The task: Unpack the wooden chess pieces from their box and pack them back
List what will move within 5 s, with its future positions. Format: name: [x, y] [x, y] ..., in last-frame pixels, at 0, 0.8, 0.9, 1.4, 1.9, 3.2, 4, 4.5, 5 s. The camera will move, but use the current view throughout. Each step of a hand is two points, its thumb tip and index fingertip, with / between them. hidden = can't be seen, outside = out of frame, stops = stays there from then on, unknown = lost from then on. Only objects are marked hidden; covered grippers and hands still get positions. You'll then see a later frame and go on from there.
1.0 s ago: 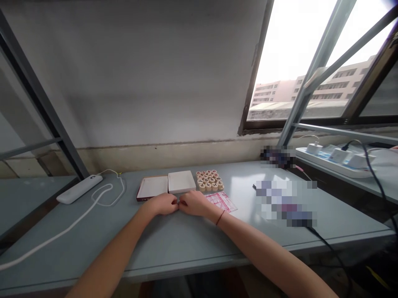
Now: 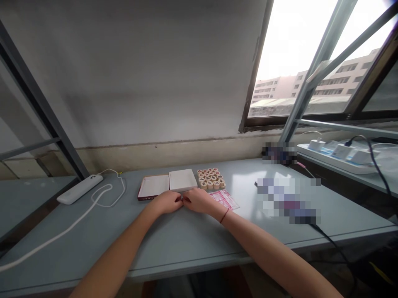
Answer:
white box tray: [183, 180] [183, 180] [183, 180] [183, 180] [181, 181] [189, 203] [189, 203] [191, 207] [190, 209]
folded red-lined chessboard sheet: [225, 199] [225, 199] [225, 199] [225, 199] [215, 203] [186, 204] stops
round wooden chess piece: hidden hidden hidden hidden hidden hidden hidden [197, 173] [180, 183]
left hand: [181, 202]/[178, 208] [181, 202]/[179, 207] [181, 202]/[179, 207] [180, 202]/[178, 208] [179, 189]/[182, 190] [173, 188]/[175, 189] [173, 189]/[175, 191] [173, 190]/[175, 194] [183, 185]/[185, 177]
right hand: [186, 200]/[188, 204] [186, 200]/[188, 205] [186, 200]/[188, 205] [188, 200]/[191, 206] [219, 198]/[218, 199] [190, 193]/[189, 194] [188, 179]/[189, 176] [198, 174]/[197, 173] [180, 181]/[181, 182]

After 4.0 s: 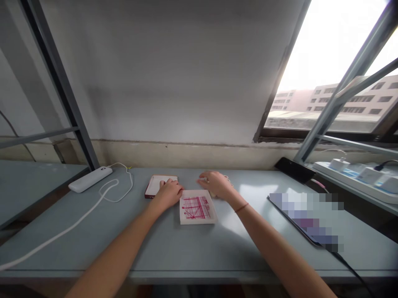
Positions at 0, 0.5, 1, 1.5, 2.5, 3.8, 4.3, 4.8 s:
white box tray: [197, 208] [199, 212] [200, 214] stops
round wooden chess piece: hidden [206, 178] [191, 185] [195, 192] [186, 200] hidden hidden hidden
round wooden chess piece: hidden hidden hidden hidden hidden hidden [210, 172] [193, 187]
left hand: [182, 190]/[183, 193] [182, 192]/[183, 196] [194, 189]/[197, 181] [189, 200]/[191, 197] [183, 194]/[186, 200] [183, 200]/[189, 200] [186, 200]/[191, 194] [197, 191]/[199, 182]
right hand: [198, 182]/[199, 179] [207, 178]/[206, 177] [191, 184]/[191, 184] [194, 189]/[195, 188] [191, 201]/[189, 199] [213, 179]/[212, 178] [210, 174]/[209, 172] [193, 185]/[194, 187]

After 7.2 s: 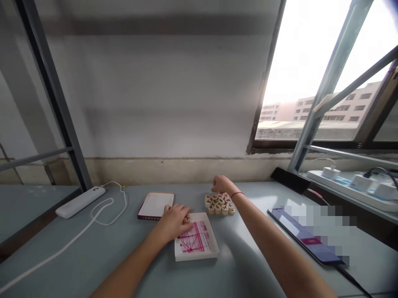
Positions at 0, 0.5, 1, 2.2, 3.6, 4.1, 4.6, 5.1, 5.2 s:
round wooden chess piece: [215, 189] [193, 208] [199, 213] hidden hidden hidden hidden hidden hidden
round wooden chess piece: hidden hidden hidden [221, 191] [207, 221] [202, 223] [205, 220] stops
left hand: [193, 222]/[193, 210] [197, 212]/[199, 204] [194, 224]/[196, 218] [199, 224]/[200, 217] [199, 227]/[198, 217] [197, 226]/[196, 222] [193, 227]/[196, 215] [189, 227]/[192, 212] [185, 225]/[189, 213]
right hand: [214, 191]/[214, 188] [194, 207]/[195, 205] [203, 216]/[197, 212] [223, 192]/[221, 188] [206, 222]/[204, 217] [205, 226]/[202, 225] [204, 226]/[198, 214] [200, 225]/[196, 212] [200, 216]/[199, 206]

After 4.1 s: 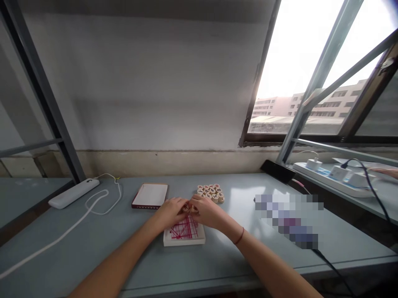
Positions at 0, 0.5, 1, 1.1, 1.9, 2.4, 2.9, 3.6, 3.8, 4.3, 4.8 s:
round wooden chess piece: hidden hidden hidden hidden [196, 188] [182, 197] [182, 219] [177, 218] stops
left hand: [188, 213]/[187, 210] [184, 215]/[187, 204] [181, 215]/[184, 201] [177, 212]/[181, 202] [181, 213]/[183, 205] [181, 204]/[185, 197] [180, 224]/[181, 226] [173, 201]/[170, 207] [173, 203]/[171, 208] stops
right hand: [195, 213]/[192, 212] [195, 213]/[190, 202] [191, 212]/[187, 201] [191, 204]/[190, 196] [195, 187]/[195, 186] [185, 191]/[187, 193] [189, 199]/[186, 195] [183, 222]/[181, 218] stops

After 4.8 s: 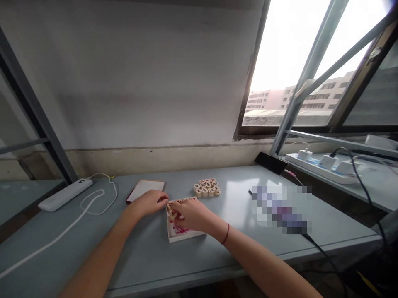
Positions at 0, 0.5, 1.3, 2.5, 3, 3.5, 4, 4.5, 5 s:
round wooden chess piece: hidden hidden hidden [187, 198] [180, 211] [179, 210] [179, 210] hidden hidden
round wooden chess piece: hidden hidden hidden hidden hidden hidden hidden [192, 187] [185, 195]
left hand: [168, 201]/[169, 205] [169, 198]/[171, 203] [171, 194]/[172, 191] [182, 216]/[180, 217] [177, 224]/[180, 200] [183, 216]/[183, 200] [183, 216]/[183, 203] [186, 199]/[184, 182] [186, 199]/[188, 192]
right hand: [179, 216]/[175, 213] [184, 194]/[184, 191] [191, 179]/[191, 173] [188, 198]/[184, 194] [184, 216]/[184, 213] [201, 178]/[199, 177] [205, 184]/[205, 182] [187, 183]/[188, 181] [187, 187]/[188, 190]

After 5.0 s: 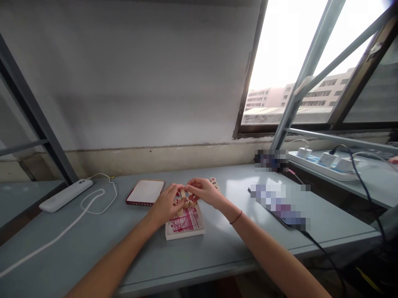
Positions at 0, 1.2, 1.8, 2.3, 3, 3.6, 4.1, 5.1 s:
round wooden chess piece: [184, 194] [186, 209] hidden hidden hidden hidden hidden hidden
round wooden chess piece: hidden hidden [210, 182] [187, 198] [197, 191] [193, 207] stops
left hand: [185, 198]/[187, 191] [184, 218]/[187, 200] [190, 216]/[192, 198] [190, 202]/[193, 190] [197, 216]/[197, 216] [187, 216]/[186, 203] [183, 219]/[187, 200] [184, 217]/[187, 200]
right hand: [186, 186]/[187, 189] [188, 210]/[188, 206] [211, 180]/[213, 180] [185, 199]/[187, 202] [194, 183]/[195, 186] [194, 215]/[195, 211] [191, 214]/[190, 205] [195, 188]/[194, 187]

